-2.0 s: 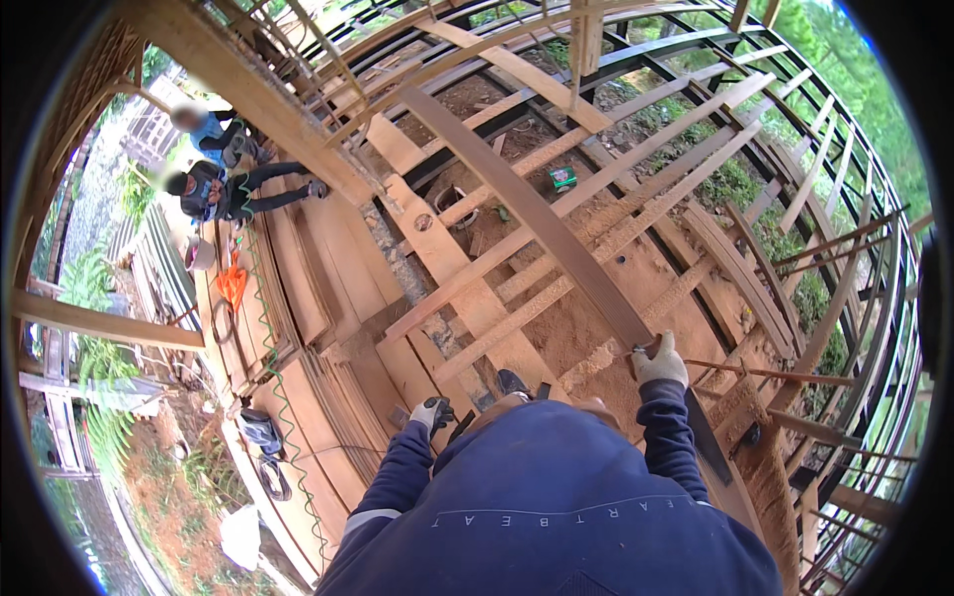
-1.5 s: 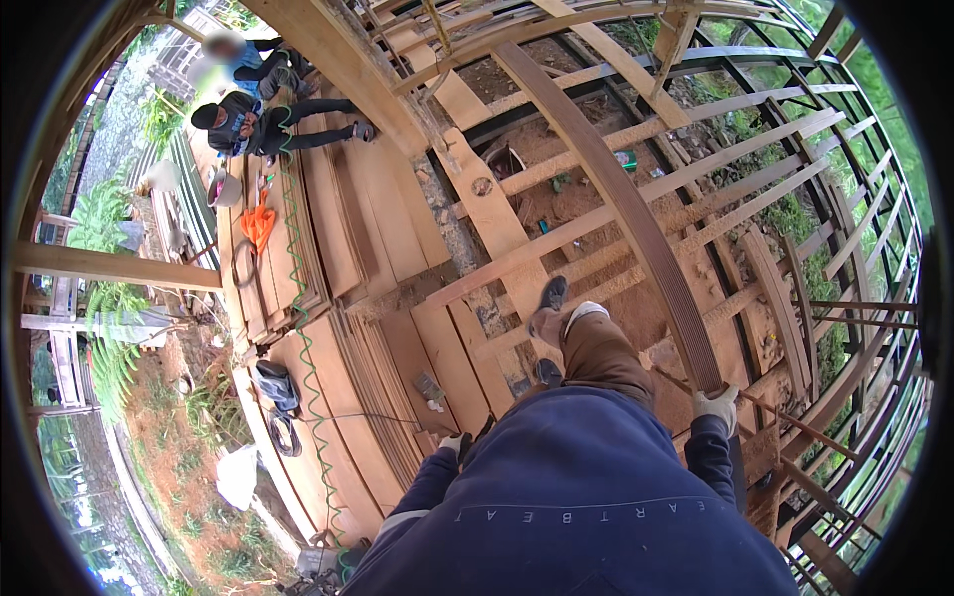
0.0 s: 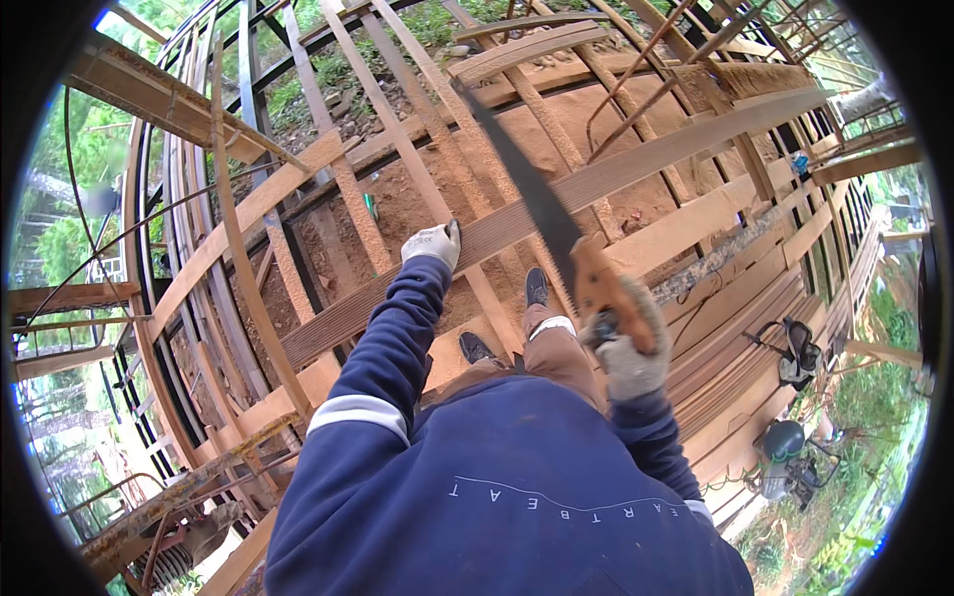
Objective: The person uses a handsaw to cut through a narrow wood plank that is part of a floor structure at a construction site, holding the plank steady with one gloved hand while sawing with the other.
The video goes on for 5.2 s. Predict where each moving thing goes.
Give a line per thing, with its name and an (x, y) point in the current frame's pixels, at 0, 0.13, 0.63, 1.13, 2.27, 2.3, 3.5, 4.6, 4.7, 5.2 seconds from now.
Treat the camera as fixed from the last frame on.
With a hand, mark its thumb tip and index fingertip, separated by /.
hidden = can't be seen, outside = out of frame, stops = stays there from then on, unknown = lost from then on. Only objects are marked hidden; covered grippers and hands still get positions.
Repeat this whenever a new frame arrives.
handsaw with wooden handle: (558, 231) (539, 273) (523, 287) (522, 299) (521, 302) (523, 306) (514, 302) (527, 308) (526, 299) (525, 296)
long narrow grooved wood plank: (590, 183) (595, 185) (583, 186) (576, 187) (565, 185) (566, 186) (548, 188) (572, 183) stops
right hand: (613, 331)/(621, 284) (583, 355)/(592, 310) (562, 370)/(573, 330) (554, 384)/(563, 337) (554, 384)/(565, 338) (555, 388)/(566, 342) (545, 388)/(555, 345) (564, 393)/(575, 350) (563, 386)/(573, 343) (559, 380)/(572, 337)

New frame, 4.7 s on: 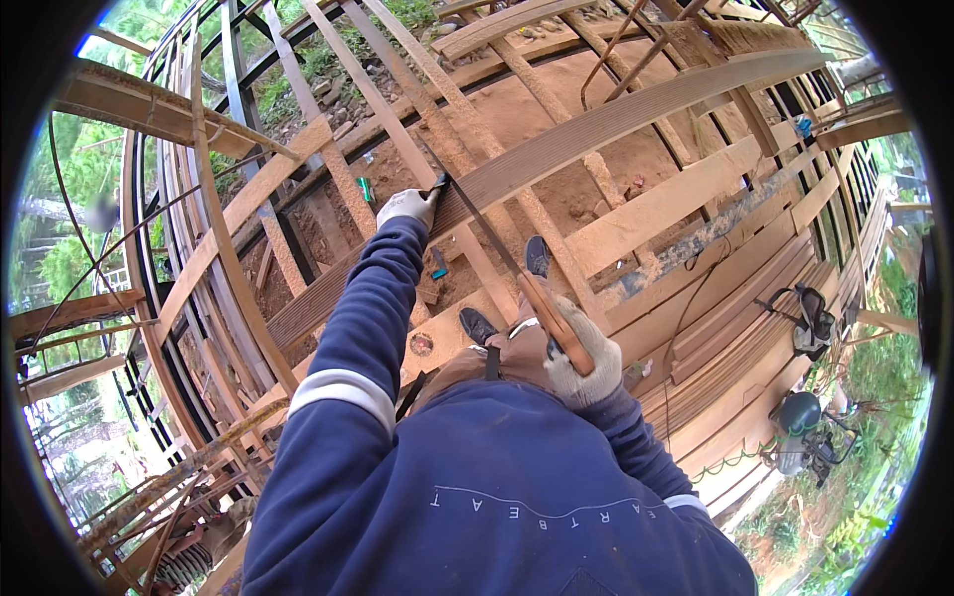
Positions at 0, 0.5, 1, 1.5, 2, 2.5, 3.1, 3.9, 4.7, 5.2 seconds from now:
handsaw with wooden handle: (507, 259) (505, 256) (504, 256) (503, 254) (499, 247) (499, 252) (509, 271) (500, 251) (494, 244) (485, 233)
left hand: (437, 187)/(419, 204) (437, 189)/(422, 203) (437, 188)/(420, 202) (438, 187)/(421, 200) (438, 187)/(421, 201) (437, 189)/(423, 203) (448, 242)/(414, 196) stops
right hand: (552, 351)/(559, 303) (546, 345)/(558, 296) (544, 350)/(552, 299) (538, 340)/(548, 291) (540, 328)/(548, 284) (537, 337)/(545, 292) (548, 359)/(554, 311) (539, 328)/(548, 286) (536, 324)/(542, 281) (526, 309)/(532, 271)

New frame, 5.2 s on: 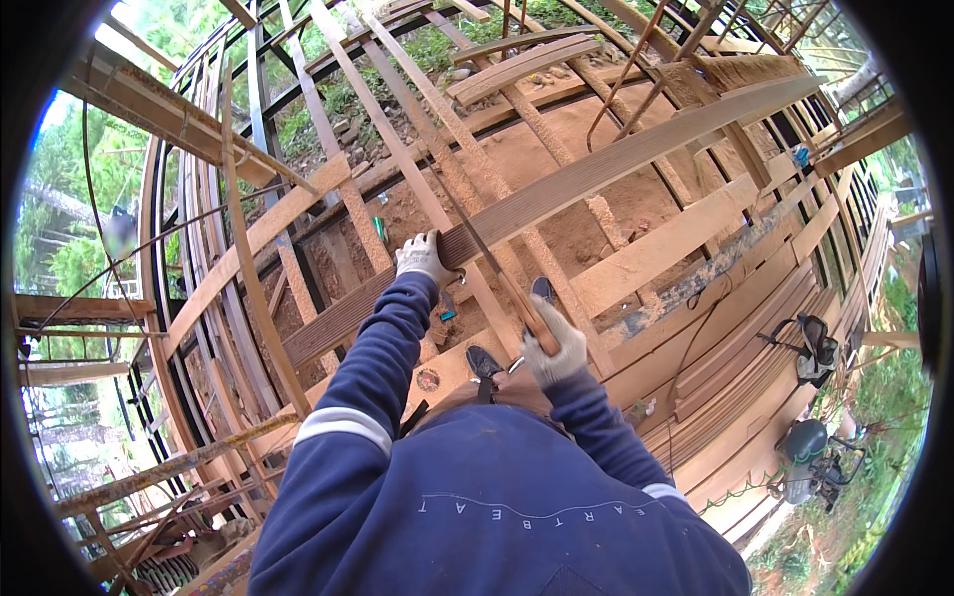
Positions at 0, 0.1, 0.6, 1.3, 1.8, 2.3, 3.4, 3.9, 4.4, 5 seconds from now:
handsaw with wooden handle: (493, 264) (511, 293) (493, 261) (511, 297) (515, 301) (513, 302) (600, 290) (565, 276) (571, 277) (566, 284)
long narrow grooved wood plank: (571, 183) (571, 182) (577, 178) (577, 184) (575, 183) (575, 183) (570, 187) (556, 201) stops
left hand: (460, 274)/(432, 231) (460, 275)/(432, 233) (460, 273)/(433, 230) (462, 278)/(434, 235) (460, 276)/(433, 233) (459, 277)/(432, 234) (497, 296)/(471, 245) (465, 276)/(435, 231) (458, 279)/(433, 234) (465, 265)/(433, 226)
right hand: (530, 335)/(535, 300) (549, 374)/(556, 337) (531, 340)/(540, 304) (552, 386)/(560, 351) (553, 387)/(560, 351) (551, 386)/(558, 350) (613, 389)/(635, 359) (606, 365)/(614, 324) (608, 353)/(618, 315) (587, 365)/(610, 318)

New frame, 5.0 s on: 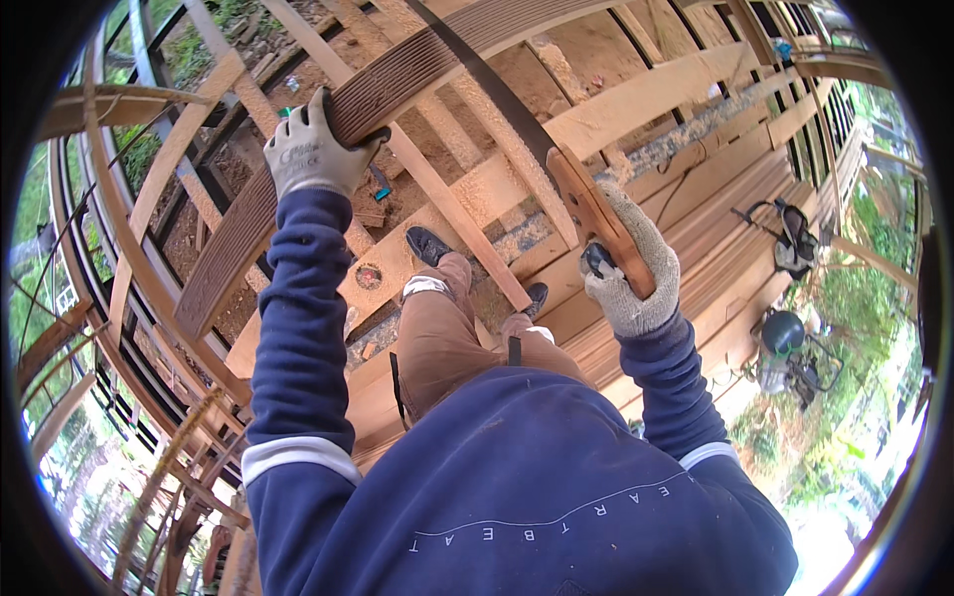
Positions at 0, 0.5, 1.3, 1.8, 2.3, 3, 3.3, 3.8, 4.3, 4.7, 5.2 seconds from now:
handsaw with wooden handle: (534, 137) (567, 166) (540, 160) (474, 162) (487, 206) (500, 232) (473, 210) (445, 186) (476, 166) (558, 231) (513, 236)
long narrow grooved wood plank: (489, 27) outside outside (489, 5) (499, 29) (589, 2) outside outside (635, 36) (594, 85) (509, 125)
left hand: (371, 132)/(316, 89) (342, 78)/(310, 82) (332, 83)/(299, 84) (325, 87)/(298, 86) (350, 112)/(314, 113) (376, 141)/(311, 99) (367, 133)/(303, 92) (330, 94)/(269, 52) (377, 146)/(336, 102) (417, 210)/(390, 173) (415, 210)/(395, 183)
right hand: (582, 267)/(609, 189) (577, 238)/(594, 180) (562, 231)/(573, 170) (546, 264)/(552, 206) (555, 310)/(562, 256) (537, 318)/(551, 259) (517, 305)/(531, 248) (499, 275)/(520, 231) (518, 285)/(542, 232) (573, 330)/(590, 293) (537, 305)/(548, 284)

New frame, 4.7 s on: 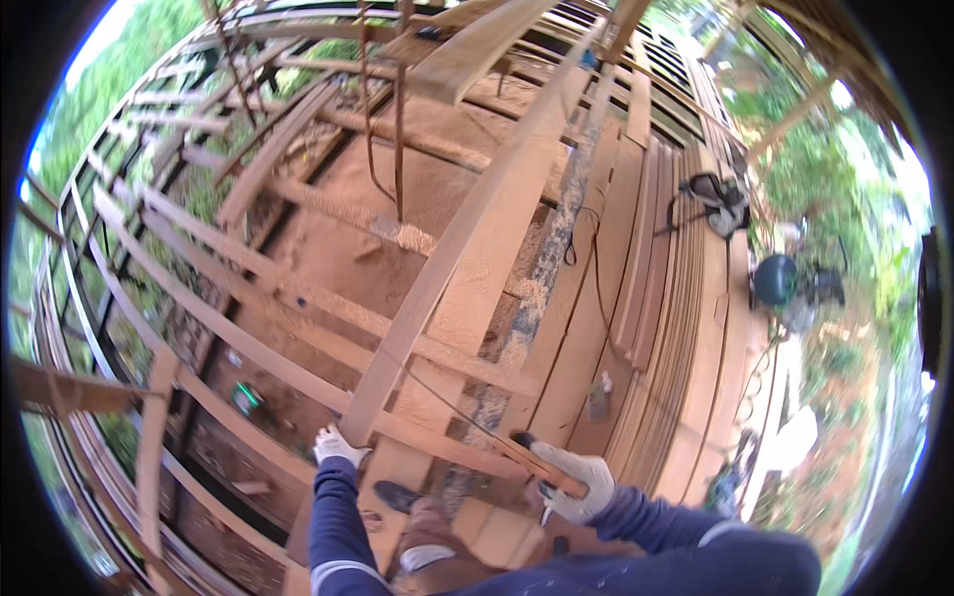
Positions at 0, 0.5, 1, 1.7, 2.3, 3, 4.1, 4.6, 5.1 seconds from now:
handsaw with wooden handle: (470, 422) (464, 432) (429, 434) (429, 415) (442, 400) (436, 400) (401, 396) (435, 398) (396, 424)
long narrow grooved wood plank: (455, 246) (414, 328) (436, 295) (406, 278) (411, 297) (411, 315) (429, 272) (393, 312) (397, 328)
left hand: (368, 451)/(329, 426) (377, 446)/(347, 428) (365, 472)/(334, 454) (330, 439)/(301, 421) (354, 438)/(320, 424) (355, 439)/(327, 424) (360, 430)/(331, 413) (340, 447)/(312, 431) (350, 457)/(322, 440)
right hand: (542, 501)/(536, 459) (517, 484)/(519, 458) (477, 476)/(470, 446) (483, 468)/(475, 436) (482, 444)/(481, 416) (475, 447)/(474, 418) (435, 442)/(433, 415) (468, 452)/(469, 424) (440, 467)/(438, 441)

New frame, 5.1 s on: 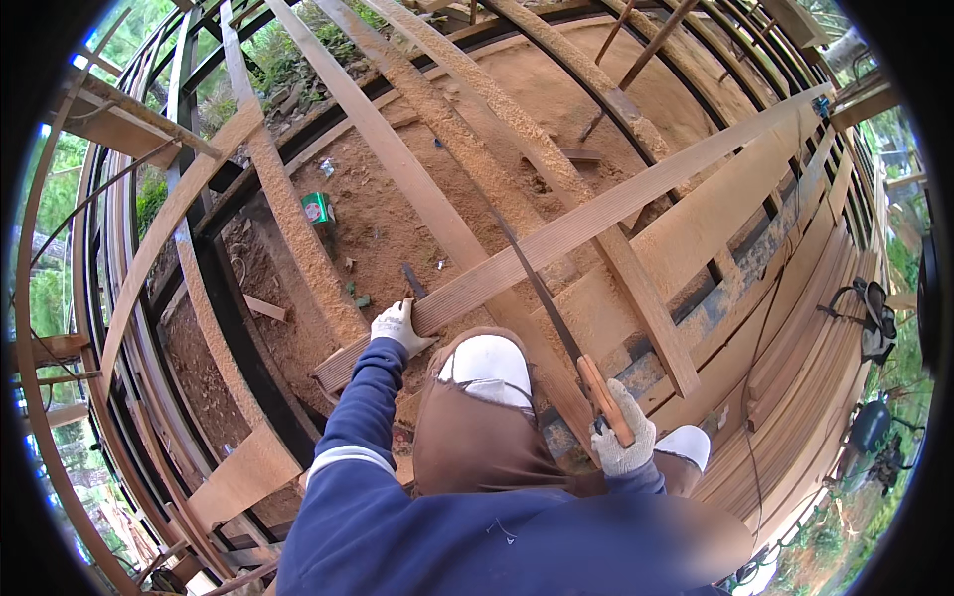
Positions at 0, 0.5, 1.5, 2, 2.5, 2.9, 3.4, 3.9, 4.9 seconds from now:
handsaw with wooden handle: (565, 334) (555, 326) (523, 266) (523, 274) (522, 279) (550, 318) (555, 329) (557, 335) (558, 339)
left hand: (435, 341)/(408, 299) (439, 330)/(413, 292) (461, 263)/(443, 269) (457, 268)/(447, 269) (457, 267)/(448, 272) (456, 267)/(446, 273) (458, 266)/(447, 274) (453, 267)/(444, 272) (451, 268)/(441, 273)
right hand: (598, 427)/(612, 389) (592, 412)/(603, 374) (563, 338)/(567, 298) (563, 343)/(566, 301) (563, 346)/(567, 305) (589, 393)/(591, 344) (597, 406)/(601, 361) (591, 409)/(600, 364) (585, 409)/(594, 364)

